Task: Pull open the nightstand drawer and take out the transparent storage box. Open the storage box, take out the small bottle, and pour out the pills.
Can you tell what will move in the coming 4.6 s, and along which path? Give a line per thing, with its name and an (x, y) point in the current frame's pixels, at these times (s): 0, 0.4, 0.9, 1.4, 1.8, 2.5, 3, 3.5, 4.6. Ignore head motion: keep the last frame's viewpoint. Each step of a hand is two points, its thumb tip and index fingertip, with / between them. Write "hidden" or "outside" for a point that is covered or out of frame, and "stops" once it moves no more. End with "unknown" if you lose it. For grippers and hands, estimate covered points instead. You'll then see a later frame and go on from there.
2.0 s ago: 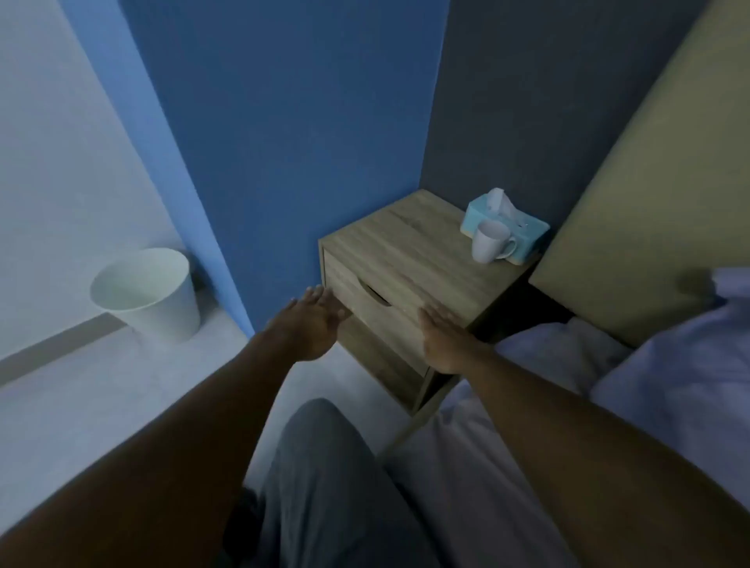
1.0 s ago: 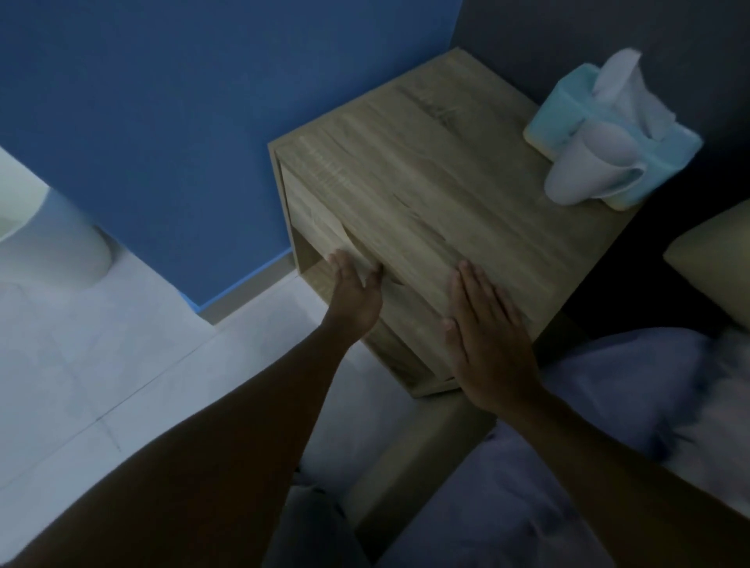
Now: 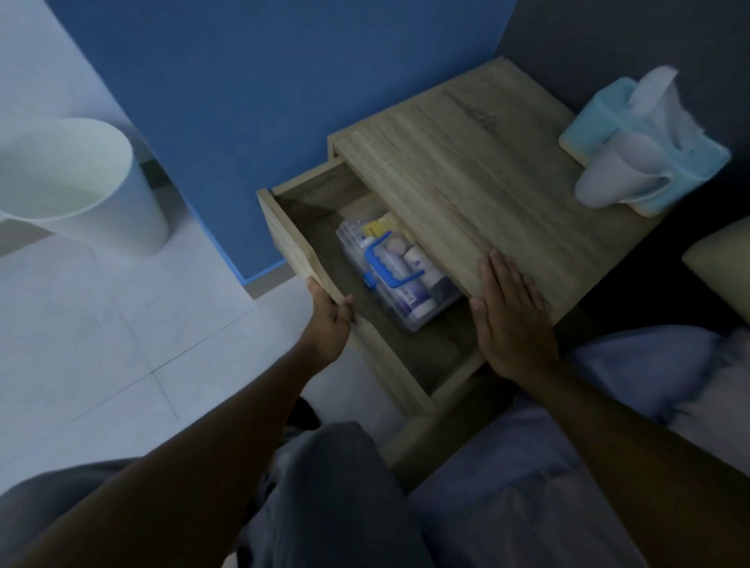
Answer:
wooden nightstand drawer: (357, 302) (333, 324) (373, 304) stops
transparent storage box with blue handle: (397, 269) (397, 269) (397, 269) (356, 273) (320, 245) (397, 120) (390, 106) (398, 103) (410, 115)
left hand: (354, 293)/(317, 269) (318, 314)/(291, 286) (339, 292)/(294, 214) (336, 248)/(331, 239) (301, 198)/(287, 189) (366, 66)/(345, 67) (361, 102)/(328, 73) (374, 132)/(372, 129) (369, 178)/(379, 103)
right hand: (479, 299)/(489, 263) (479, 297)/(491, 260) (406, 319)/(418, 279) (412, 305)/(428, 304) (394, 280)/(414, 277) (469, 137)/(476, 155) (436, 122)/(497, 88) (409, 148)/(461, 101) (527, 43)/(538, 15)

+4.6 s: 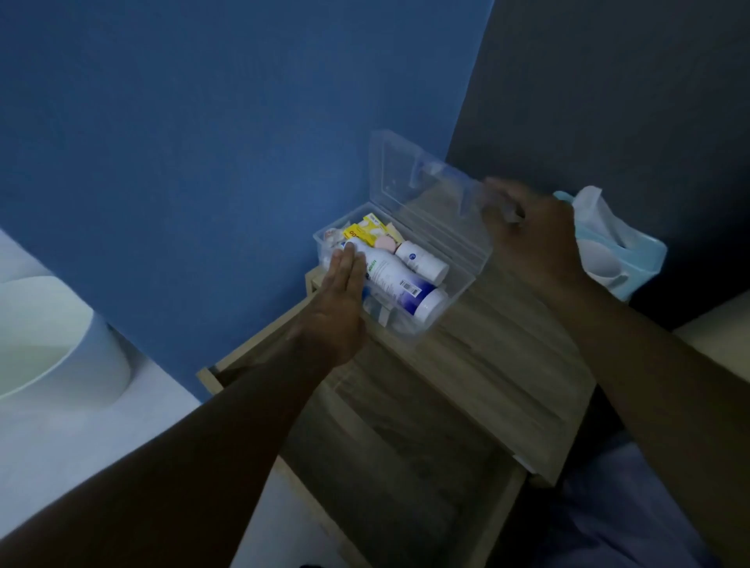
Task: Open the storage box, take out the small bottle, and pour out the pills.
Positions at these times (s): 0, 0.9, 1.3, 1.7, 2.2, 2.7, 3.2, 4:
small clear pill bottle: (386, 249) (386, 249) (381, 244) (404, 238) (491, 304) (605, 401) (587, 422) (528, 400)
round pink bottle cap: (386, 244) (386, 244) (382, 240) (404, 233) (498, 294) (609, 376) (608, 410) (650, 305)
left hand: (356, 318)/(357, 251) (350, 325)/(358, 249) (353, 321)/(358, 249) (353, 328)/(357, 251) (464, 291)/(480, 295) (592, 374)/(656, 418) (570, 386)/(600, 392) (507, 409)/(516, 366)
right hand: (487, 202)/(489, 177) (407, 238)/(395, 217) (388, 242)/(394, 243) (396, 256)/(394, 221) (496, 313)/(484, 260) (604, 400)/(596, 349) (601, 419)/(586, 371) (632, 311)/(618, 285)

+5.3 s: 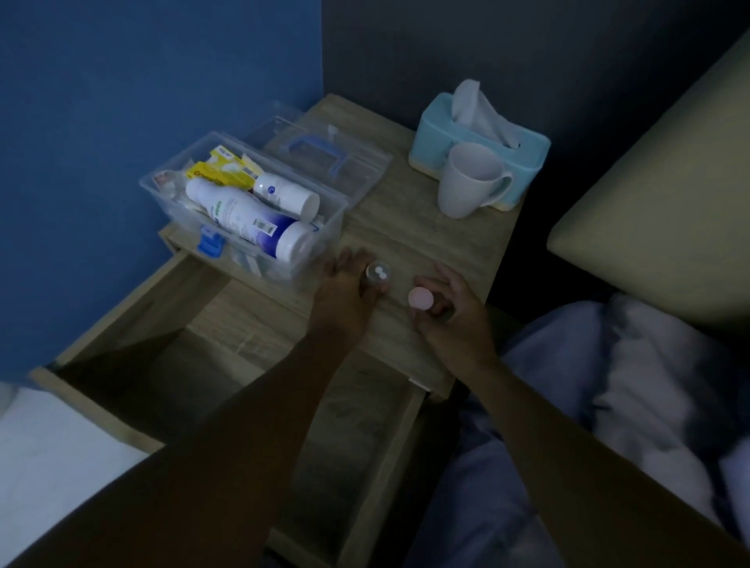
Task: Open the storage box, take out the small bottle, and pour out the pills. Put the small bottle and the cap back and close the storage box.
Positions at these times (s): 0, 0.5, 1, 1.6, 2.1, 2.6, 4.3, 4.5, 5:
transparent storage box with blue handle: (246, 213) (246, 213) (246, 213) (246, 213) (246, 213) (246, 213) (244, 209) (234, 207) (233, 204)
white mug: (471, 180) (471, 180) (471, 180) (464, 180) (430, 209) (435, 231) stops
left hand: (387, 280)/(374, 255) (364, 321)/(348, 284) (370, 333)/(352, 283) (363, 345)/(348, 299) (369, 332)/(353, 282) (370, 333)/(352, 281) (200, 265)/(190, 196) (185, 262)/(187, 195) (181, 243)/(155, 160)
right hand: (411, 311)/(432, 267) (411, 301)/(432, 279) (457, 193)/(489, 145) (448, 203)/(488, 141) (414, 238)/(444, 172) (413, 257)/(451, 195) (375, 103)/(365, 130) (291, 112)/(314, 106) (267, 253)/(267, 207)

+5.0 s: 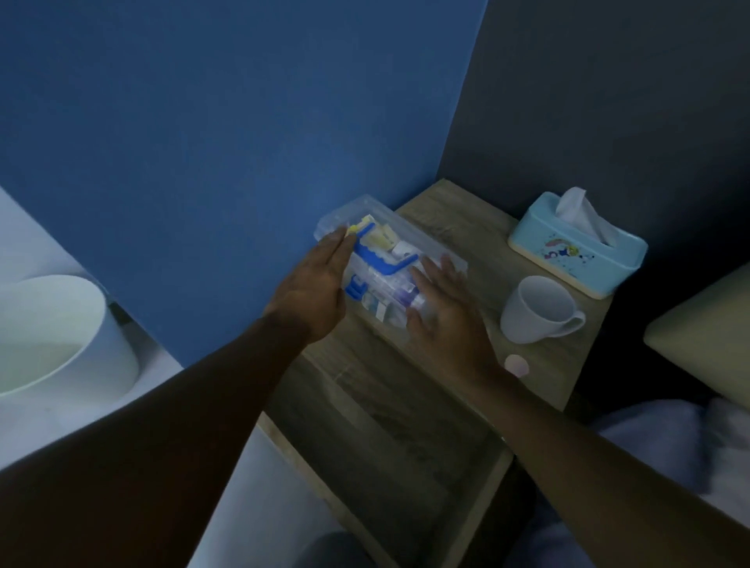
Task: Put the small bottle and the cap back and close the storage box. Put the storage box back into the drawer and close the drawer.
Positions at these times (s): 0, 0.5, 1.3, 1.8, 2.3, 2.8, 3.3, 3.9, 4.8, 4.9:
transparent storage box with blue handle: (387, 263) (388, 265) (386, 262) (387, 262) (387, 261) (389, 267) (380, 275) (349, 390) (357, 405) (358, 405)
left hand: (348, 287)/(348, 228) (344, 303)/(343, 234) (365, 294)/(351, 285) (359, 285)/(351, 264) (358, 298)/(344, 266) (335, 214)/(316, 225) (321, 233)/(315, 251) (297, 334)/(274, 349) (322, 368)/(308, 360) (322, 371)/(310, 364)
right hand: (411, 305)/(415, 270) (410, 312)/(409, 280) (408, 304)/(410, 282) (408, 303)/(410, 281) (406, 303)/(405, 281) (423, 266)/(448, 268) (421, 283)/(430, 288) (390, 419)/(406, 404) (390, 445)/(400, 427) (390, 444)/(399, 429)

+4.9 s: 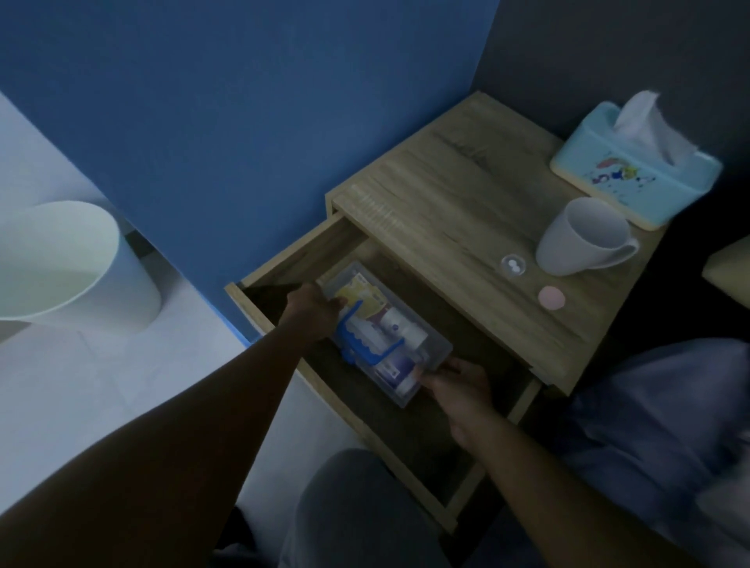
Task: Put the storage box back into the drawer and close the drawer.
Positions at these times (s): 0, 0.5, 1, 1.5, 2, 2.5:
wooden nightstand drawer: (369, 389) (369, 389) (361, 385) (377, 345) (408, 321) (412, 306)
left hand: (343, 298)/(330, 291) (325, 329)/(303, 273) (335, 375)/(291, 330) (369, 339)/(321, 304) (412, 291)/(369, 270) (425, 283)/(384, 260)
right hand: (413, 371)/(421, 357) (434, 368)/(439, 339) (502, 362)/(506, 324) (522, 370)/(510, 327) (519, 358)/(507, 323) (522, 364)/(507, 322)

